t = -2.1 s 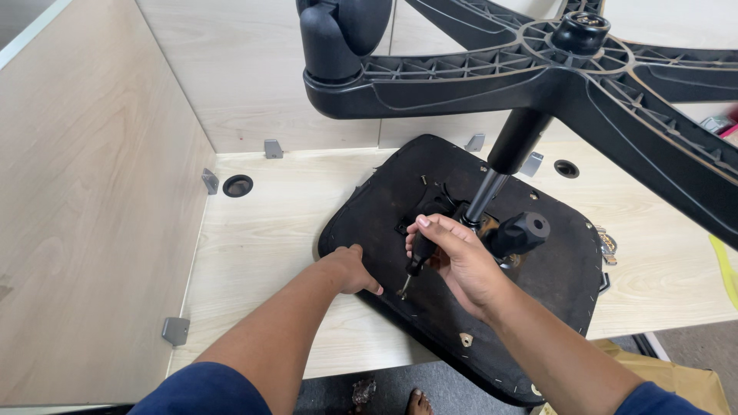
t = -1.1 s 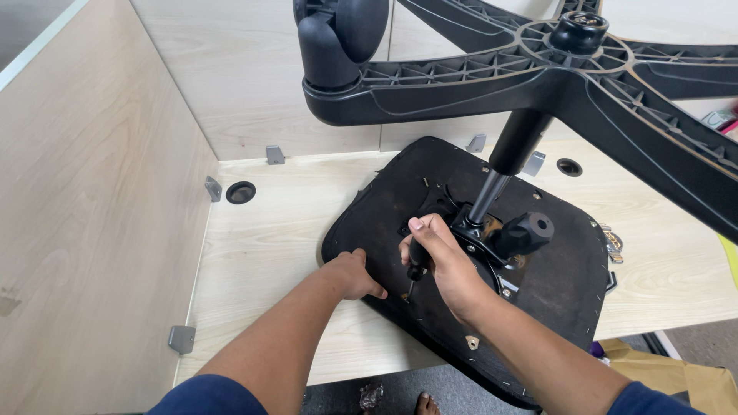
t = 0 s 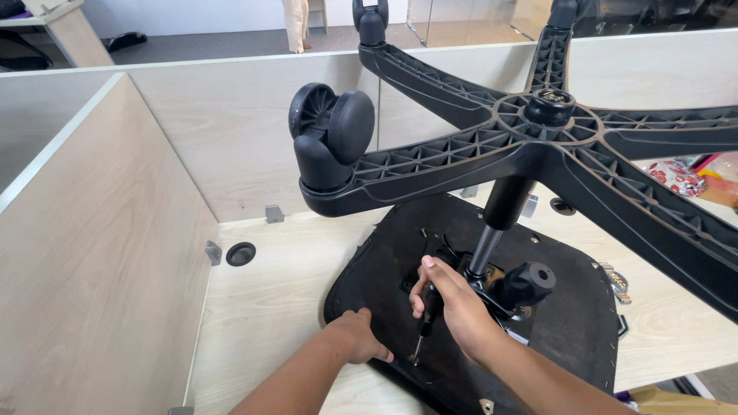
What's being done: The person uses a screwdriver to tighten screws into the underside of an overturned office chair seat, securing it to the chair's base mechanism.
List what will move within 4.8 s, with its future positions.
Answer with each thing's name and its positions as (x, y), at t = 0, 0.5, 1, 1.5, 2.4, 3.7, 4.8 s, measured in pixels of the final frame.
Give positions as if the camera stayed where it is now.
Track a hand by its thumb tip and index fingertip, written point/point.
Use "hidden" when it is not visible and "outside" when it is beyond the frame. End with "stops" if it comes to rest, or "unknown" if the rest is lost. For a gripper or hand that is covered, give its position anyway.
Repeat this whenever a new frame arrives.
black-handled screwdriver: (428, 318) (424, 321) (426, 321) (424, 323) (429, 322) (429, 334) (423, 332)
right hand: (428, 259)/(422, 289) (425, 264)/(413, 304) (427, 262)/(424, 289) (420, 267)/(416, 293) (430, 262)/(427, 290) (423, 278)/(419, 318) (410, 281)/(415, 307)

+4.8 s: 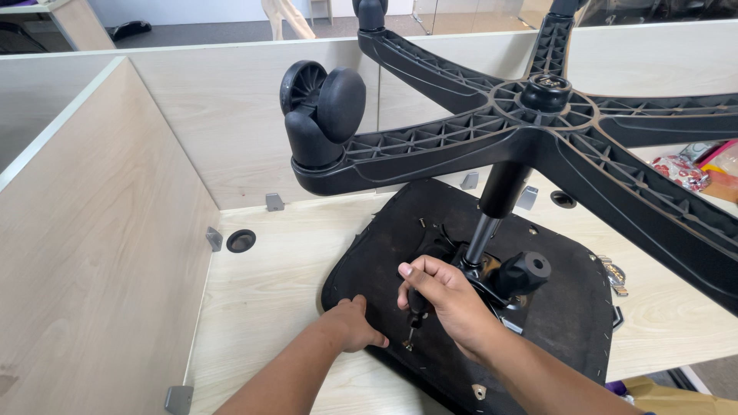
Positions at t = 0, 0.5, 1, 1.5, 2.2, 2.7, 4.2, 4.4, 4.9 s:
black-handled screwdriver: (416, 314) (424, 307) (413, 307) (407, 315) (430, 300) (439, 292) (422, 320) stops
left hand: (386, 346)/(360, 307) (386, 348)/(359, 308) (390, 283)/(381, 301) (397, 202)/(411, 228) (421, 267)/(402, 251) (451, 304)/(432, 279) (404, 406)/(405, 347) (405, 407)/(406, 353) (401, 402)/(404, 360)
right hand: (404, 264)/(408, 290) (421, 244)/(415, 289) (403, 264)/(397, 288) (394, 289)/(397, 293) (421, 256)/(408, 231) (419, 241)/(420, 221) (414, 302)/(404, 291) (423, 285)/(421, 273) (433, 278)/(422, 290)

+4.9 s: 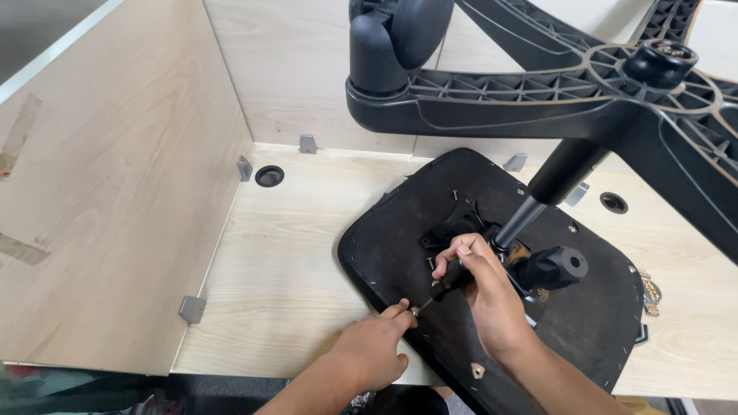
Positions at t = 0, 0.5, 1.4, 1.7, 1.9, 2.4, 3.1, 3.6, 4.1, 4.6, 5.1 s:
black-handled screwdriver: (445, 286) (442, 277) (446, 273) (446, 278) (443, 281) (437, 284) (438, 279) (435, 277) (443, 273) (432, 272) (449, 278)
left hand: (401, 362)/(410, 325) (402, 363)/(412, 323) (418, 319)/(418, 311) (420, 306)/(417, 310) (421, 302)/(418, 310) (416, 322)/(412, 290) (380, 336)/(385, 258) stops
right hand: (464, 250)/(448, 259) (463, 236)/(436, 254) (470, 227)/(445, 246) (456, 238)/(437, 268) (454, 241)/(437, 274) (443, 247)/(438, 259) (441, 240)/(437, 253) (447, 230)/(431, 247) (452, 226)/(444, 235) (431, 228)/(423, 235) (461, 231)/(451, 248)

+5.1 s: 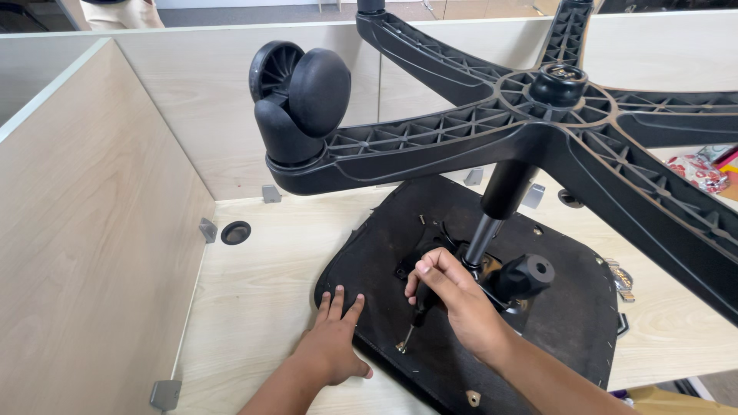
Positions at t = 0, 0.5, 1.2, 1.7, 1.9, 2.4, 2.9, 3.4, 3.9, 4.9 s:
black-handled screwdriver: (420, 310) (414, 321) (420, 320) (427, 317) (426, 316) (412, 332) (413, 327) (412, 317) (415, 323) (412, 323)
left hand: (368, 381)/(360, 296) (372, 385)/(357, 301) (374, 388)/(356, 307) stops
right hand: (422, 262)/(417, 280) (414, 281)/(405, 292) (431, 277)/(414, 296) (439, 273)/(432, 287) (434, 275)/(421, 294) (406, 313)/(404, 306) (413, 293)/(392, 309) (414, 274)/(401, 288) (415, 279)/(412, 296) (402, 277)/(409, 307)

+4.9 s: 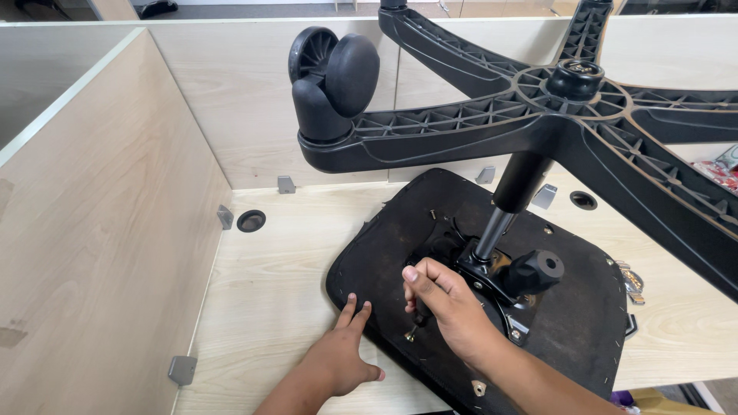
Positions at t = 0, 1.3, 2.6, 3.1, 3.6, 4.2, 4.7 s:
black-handled screwdriver: (421, 314) (423, 311) hidden (423, 289) hidden hidden (419, 304)
left hand: (379, 383)/(365, 303) (422, 213)/(439, 218) (454, 261)/(458, 244) (426, 236)/(431, 215) (418, 229)/(432, 220) (424, 246)/(424, 233) (414, 265)/(433, 248)
right hand: (412, 268)/(417, 299) (437, 253)/(401, 270) (468, 217)/(452, 219) (456, 261)/(430, 246) (441, 260)/(424, 246) (442, 245)/(431, 237) (423, 243)/(429, 228)

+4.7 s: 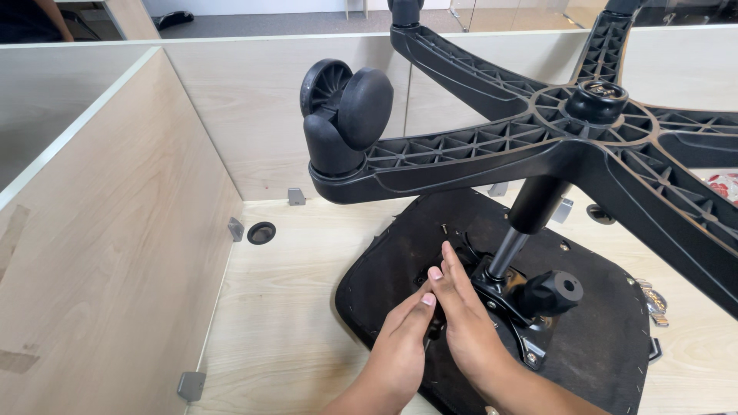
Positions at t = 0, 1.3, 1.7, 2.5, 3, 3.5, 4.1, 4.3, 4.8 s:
black-handled screwdriver: (435, 329) hidden hidden (436, 307) (439, 300) (442, 316) (441, 311) (429, 318) (434, 313)
left hand: (430, 289)/(449, 269) (420, 252)/(430, 252) (439, 270)/(449, 255) (466, 317)/(457, 315) (452, 318)/(435, 308) (421, 366)/(427, 349) (420, 364)/(415, 359) (419, 363)/(413, 350) (420, 366)/(418, 357)
right hand: (440, 266)/(445, 247) (434, 284)/(425, 244) (448, 265)/(438, 232) (437, 263)/(444, 273) (426, 303)/(426, 292) (450, 291)/(439, 308) (443, 269)/(420, 300) (434, 277)/(428, 305) (438, 267)/(413, 296)

